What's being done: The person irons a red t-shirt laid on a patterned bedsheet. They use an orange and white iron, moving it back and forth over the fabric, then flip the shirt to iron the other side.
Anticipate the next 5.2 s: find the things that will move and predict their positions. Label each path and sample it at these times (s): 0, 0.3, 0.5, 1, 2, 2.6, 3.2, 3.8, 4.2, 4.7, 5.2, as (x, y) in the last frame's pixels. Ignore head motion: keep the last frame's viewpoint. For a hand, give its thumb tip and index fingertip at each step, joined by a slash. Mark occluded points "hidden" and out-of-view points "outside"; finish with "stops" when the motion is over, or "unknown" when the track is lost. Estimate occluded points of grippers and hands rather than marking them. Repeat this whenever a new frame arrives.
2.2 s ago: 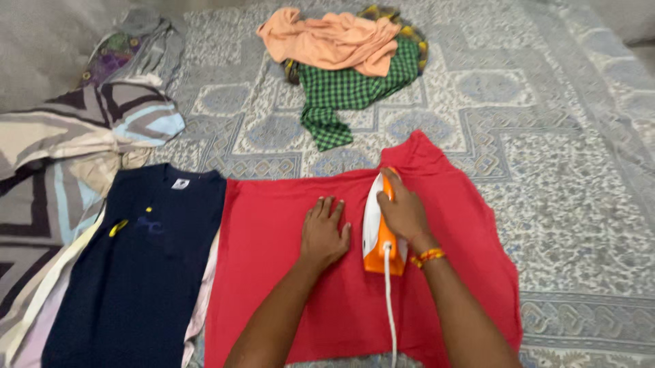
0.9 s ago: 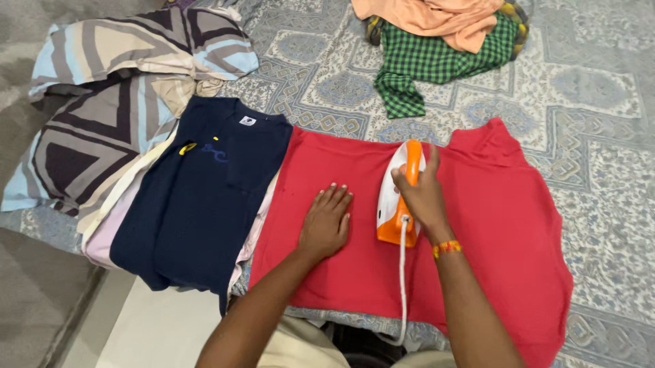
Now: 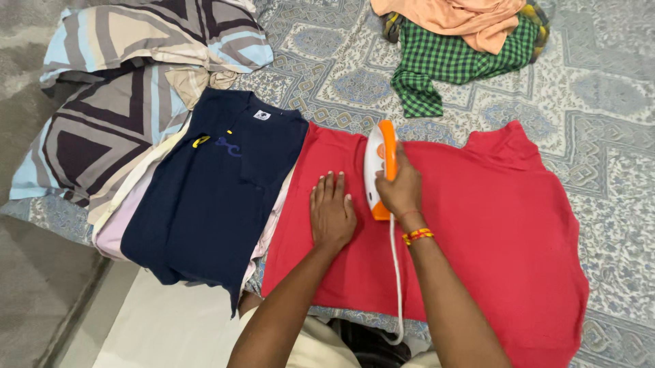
orange and white iron: (382, 171) (465, 192) (445, 184) (344, 157) (354, 233) (340, 249) (310, 255) (350, 256) (416, 268) (453, 275) (345, 258)
left hand: (348, 195)/(339, 172) (355, 195)/(344, 176) (347, 208)/(343, 181) (338, 212)/(321, 179) (334, 215)/(334, 190) (307, 222)/(298, 192) (287, 221)/(276, 193) (310, 224)/(306, 198) (370, 238)/(371, 209) (399, 247)/(396, 217) (302, 231)/(302, 209)
right hand: (383, 173)/(404, 139) (460, 194)/(490, 161) (443, 192)/(467, 156) (343, 157)/(350, 124) (355, 236)/(365, 199) (337, 257)/(349, 215) (308, 248)/(310, 214) (348, 255)/(350, 221) (427, 263)/(434, 231) (461, 270)/(472, 237) (342, 264)/(344, 226)

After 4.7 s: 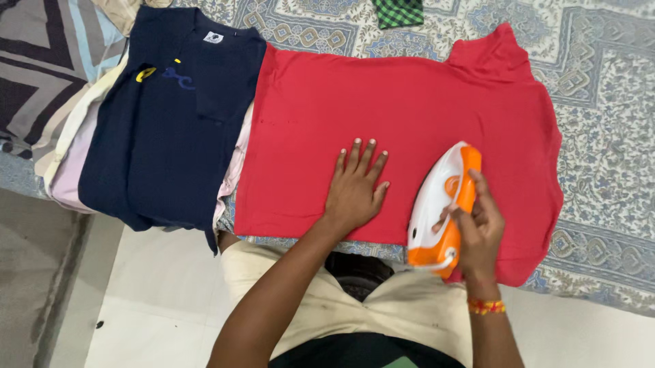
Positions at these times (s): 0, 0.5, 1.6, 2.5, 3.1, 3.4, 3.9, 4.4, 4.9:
orange and white iron: (445, 209) (327, 201) (497, 148) (485, 227) (461, 186) (434, 196) (399, 163) (419, 131) (382, 178)
left hand: (387, 184)/(383, 151) (278, 175)/(276, 150) (444, 162)/(453, 140) (437, 176)/(455, 152) (375, 156)/(362, 121) (367, 159)/(358, 125) (343, 154)/(330, 124) (322, 153)/(310, 125) (318, 153)/(303, 125)
right hand: (454, 203)/(467, 167) (323, 207)/(324, 165) (510, 143)/(528, 103) (494, 226)/(516, 190) (470, 180)/(492, 146) (444, 189)/(461, 155) (407, 153)/(415, 121) (429, 114)/(442, 84) (387, 169)/(391, 136)

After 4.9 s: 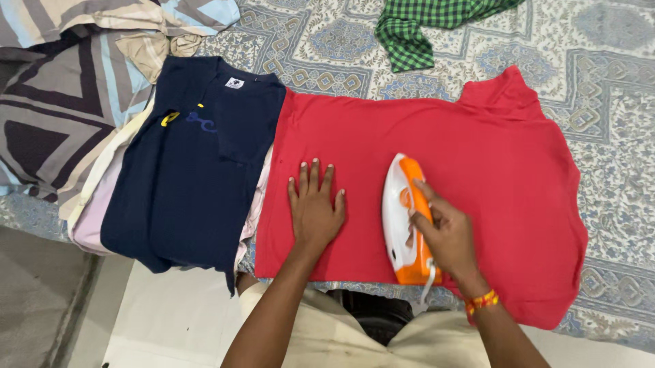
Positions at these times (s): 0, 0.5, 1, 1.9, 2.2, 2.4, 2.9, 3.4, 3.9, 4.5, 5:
orange and white iron: (408, 220) (369, 201) (383, 160) (314, 186) (330, 255) (341, 196) (453, 207) (494, 212) (458, 250) (521, 217) (471, 202)
left hand: (343, 192)/(328, 166) (327, 188)/(312, 166) (315, 196)/(309, 174) (289, 198)/(277, 169) (293, 200)/(282, 168) (318, 206)/(307, 170) (324, 205)/(336, 179) (437, 208)/(435, 176) (423, 193)/(433, 167) (420, 201)/(434, 170) (408, 210)/(421, 191)
right hand: (413, 211)/(416, 179) (370, 192)/(374, 160) (380, 138)/(390, 113) (309, 172)/(309, 145) (329, 243)/(323, 210) (341, 188)/(342, 158) (461, 193)/(471, 165) (508, 198)/(523, 171) (463, 243)/(470, 209) (535, 199)/(552, 172) (484, 191)/(488, 162)

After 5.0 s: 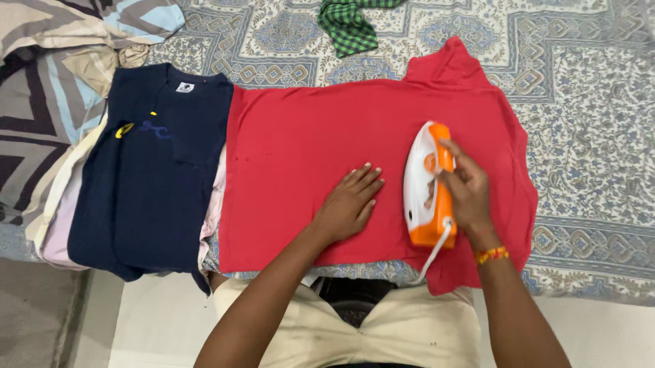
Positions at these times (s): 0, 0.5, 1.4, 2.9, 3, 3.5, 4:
orange and white iron: (429, 184) (387, 219) (364, 229) (310, 170) (301, 167) (275, 170) (324, 225)
left hand: (372, 201)/(382, 180) (345, 185)/(337, 161) (298, 196)/(298, 180) (286, 209)/(273, 176) (281, 208)/(265, 177) (266, 204)/(247, 175) (274, 189)/(260, 164)
right hand: (439, 172)/(440, 142) (392, 209)/(390, 174) (364, 222)/(361, 188) (306, 152)/(310, 118) (295, 150)/(296, 114) (266, 161)/(264, 127) (318, 216)/(314, 181)

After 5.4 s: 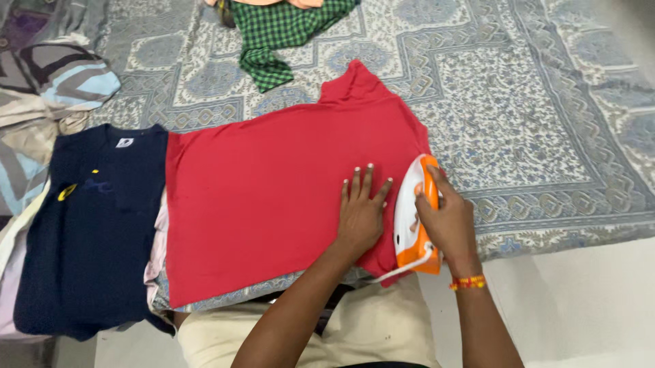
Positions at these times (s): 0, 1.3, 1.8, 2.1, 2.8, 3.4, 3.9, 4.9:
orange and white iron: (417, 214) (463, 232) (518, 189) (517, 218) (522, 206) (550, 189) stops
red t-shirt: (304, 189) (304, 189) (304, 189) (304, 189) (304, 189) (304, 189) (304, 189) (325, 197)
left hand: (382, 205)/(388, 179) (418, 222)/(414, 188) (459, 245)/(471, 203) (452, 258)/(476, 222) (450, 249)/(466, 216) (412, 246)/(426, 216) (380, 271)/(388, 239) (332, 239)/(335, 215)
right hand: (419, 191)/(428, 162) (457, 226)/(476, 190) (493, 236)/(502, 224) (486, 245)/(492, 239) (488, 246)/(527, 233) (431, 249)/(448, 220) (454, 234)/(491, 202) (466, 232)/(446, 219)

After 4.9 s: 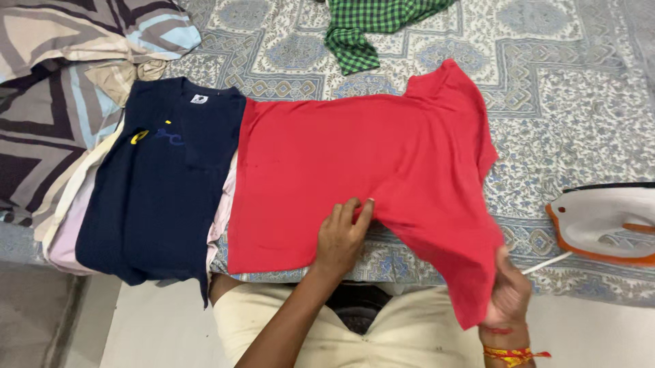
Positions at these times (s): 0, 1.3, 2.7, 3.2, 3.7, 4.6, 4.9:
red t-shirt: (368, 174) (327, 290) (359, 253) (359, 269) (368, 265) (371, 266) (394, 249)
left hand: (358, 224)/(367, 199) (233, 243)/(182, 227) (272, 149)/(269, 130) (286, 179)/(280, 166) (293, 175)/(288, 169) (284, 175)/(272, 162) (276, 194)/(264, 178)
right hand: (502, 245)/(482, 227) (611, 236)/(632, 219) (520, 148)/(511, 143) (542, 146)/(528, 128) (442, 193)/(440, 186) (389, 212)/(388, 189) (381, 175)/(391, 147)

